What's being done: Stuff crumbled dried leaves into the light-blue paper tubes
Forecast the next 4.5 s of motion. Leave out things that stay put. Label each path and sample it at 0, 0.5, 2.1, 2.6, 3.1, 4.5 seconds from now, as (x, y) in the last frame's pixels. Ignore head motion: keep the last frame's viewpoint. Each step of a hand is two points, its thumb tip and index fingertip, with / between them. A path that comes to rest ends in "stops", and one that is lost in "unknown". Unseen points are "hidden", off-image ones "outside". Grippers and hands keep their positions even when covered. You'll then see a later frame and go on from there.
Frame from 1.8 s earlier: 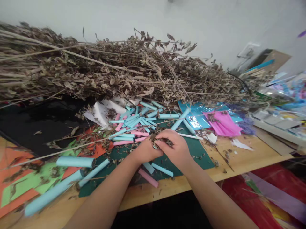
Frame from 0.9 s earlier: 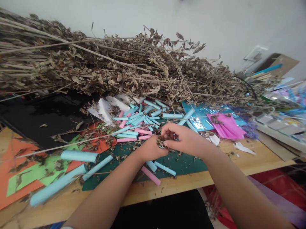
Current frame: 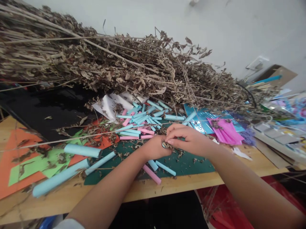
clump of crumbled dried leaves: (171, 144) (164, 141) (166, 142) (163, 141) hidden hidden
right hand: (170, 140)/(167, 144) (169, 141)/(165, 136) (169, 145)/(166, 140) (168, 141)/(161, 140) (167, 144)/(163, 144) (165, 144)/(165, 139)

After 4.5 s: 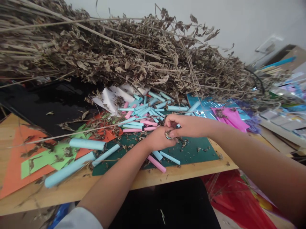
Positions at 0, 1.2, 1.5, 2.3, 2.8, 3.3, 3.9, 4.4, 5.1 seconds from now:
light-blue paper tube: (169, 135) (168, 134) (166, 130) (164, 137) stops
left hand: (175, 140)/(171, 140) (177, 139)/(179, 135) (176, 136)/(171, 137) (173, 134)/(170, 133) (179, 137)/(175, 134) (181, 136)/(177, 134) (177, 135)/(174, 138) (179, 137)/(177, 134) (177, 138)/(175, 135)
right hand: (170, 135)/(169, 129) (173, 134)/(174, 130) (176, 139)/(167, 122) (161, 144)/(156, 134) (161, 145)/(157, 138) (161, 143)/(158, 139) (161, 144)/(157, 137) (162, 143)/(158, 140) (162, 144)/(159, 140)

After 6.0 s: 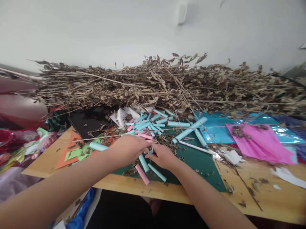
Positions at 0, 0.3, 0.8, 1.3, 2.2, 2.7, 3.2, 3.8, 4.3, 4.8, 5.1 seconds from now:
light-blue paper tube: (151, 151) (151, 150) (152, 149) (153, 148) (154, 146) stops
thin white stick: (197, 148) (197, 148) (197, 148) (197, 148) (197, 148) (197, 148) (197, 148) (197, 148) (191, 142) (178, 130) (164, 116)
left hand: (146, 148)/(147, 149) (143, 155)/(151, 147) (147, 153)/(150, 150) (154, 146)/(155, 143) (152, 147)/(153, 146) (142, 149)/(148, 142) (145, 149)/(151, 147) (154, 150)/(155, 140) (156, 143)/(156, 147) (161, 144)/(157, 148) (160, 144)/(159, 148)
right hand: (147, 156)/(146, 149) (147, 156)/(145, 149) (148, 153)/(145, 149) (149, 150)/(145, 147) (149, 151)/(145, 145) (147, 154)/(144, 146) (147, 153)/(145, 148) (149, 153)/(146, 149) (173, 142)/(175, 139) unknown

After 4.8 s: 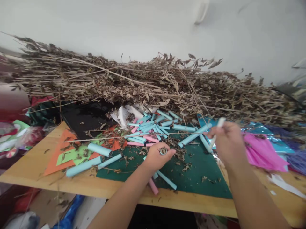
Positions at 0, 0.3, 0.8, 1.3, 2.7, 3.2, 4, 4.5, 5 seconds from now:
thin white stick: (208, 141) (210, 131) (184, 138) (202, 135) (222, 151) (217, 158) (211, 167) stops
pinch of crumbled dried leaves: hidden hidden hidden hidden hidden (184, 158) (184, 158) (165, 149) (170, 146)
left hand: (174, 151)/(169, 154) (173, 150)/(170, 154) (173, 154)/(173, 155) (173, 152)/(171, 155) (173, 152)/(168, 156) (172, 152)/(168, 156) (173, 152)/(169, 156) (172, 156)/(169, 156) (170, 156)/(167, 157)

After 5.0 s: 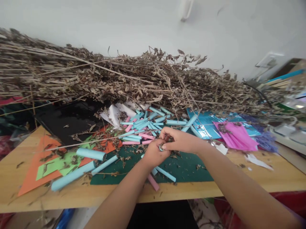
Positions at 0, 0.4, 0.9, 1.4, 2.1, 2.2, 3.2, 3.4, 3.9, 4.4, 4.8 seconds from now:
left hand: (168, 150)/(166, 151) (170, 151)/(169, 152) (170, 153)/(169, 153) (170, 149)/(168, 153) (169, 152)/(164, 152) (170, 153)/(167, 152) (164, 151)/(170, 144) (166, 150)/(170, 146) (164, 148)/(168, 147) (162, 146)/(168, 147) (163, 143)/(168, 149)
right hand: (166, 146)/(163, 141) (165, 147)/(161, 150) (165, 149)/(164, 147) (168, 142)/(164, 139) (163, 148)/(158, 139) (163, 148)/(159, 140) (163, 148)/(166, 143) (163, 149)/(166, 142) (166, 147)/(163, 144) (164, 149)/(161, 144) (163, 150)/(159, 146)

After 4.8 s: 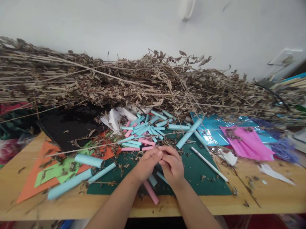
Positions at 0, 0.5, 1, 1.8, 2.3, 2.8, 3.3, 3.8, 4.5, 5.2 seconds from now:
light-blue paper tube: (160, 163) (161, 163) (160, 164) (159, 155) (160, 155) (160, 156) (159, 154) (158, 167) (160, 192) (142, 177)
thin white stick: (209, 164) (209, 164) (206, 147) (182, 140) (197, 138) (180, 143) (239, 143) (203, 173) (217, 189) (217, 189)
left hand: (162, 152)/(169, 159) (167, 153)/(171, 153) (160, 153)/(163, 159) (170, 156)/(164, 159) (169, 156)/(164, 160) (169, 157)/(163, 160) (169, 157)/(163, 161) (161, 153)/(163, 163) (142, 147)/(148, 159) (135, 150)/(139, 149)
right hand: (163, 161)/(158, 156) (204, 148)/(205, 143) (209, 141)/(206, 144) (208, 129)/(180, 147) (238, 127)/(194, 148) (205, 134)/(179, 149) unknown

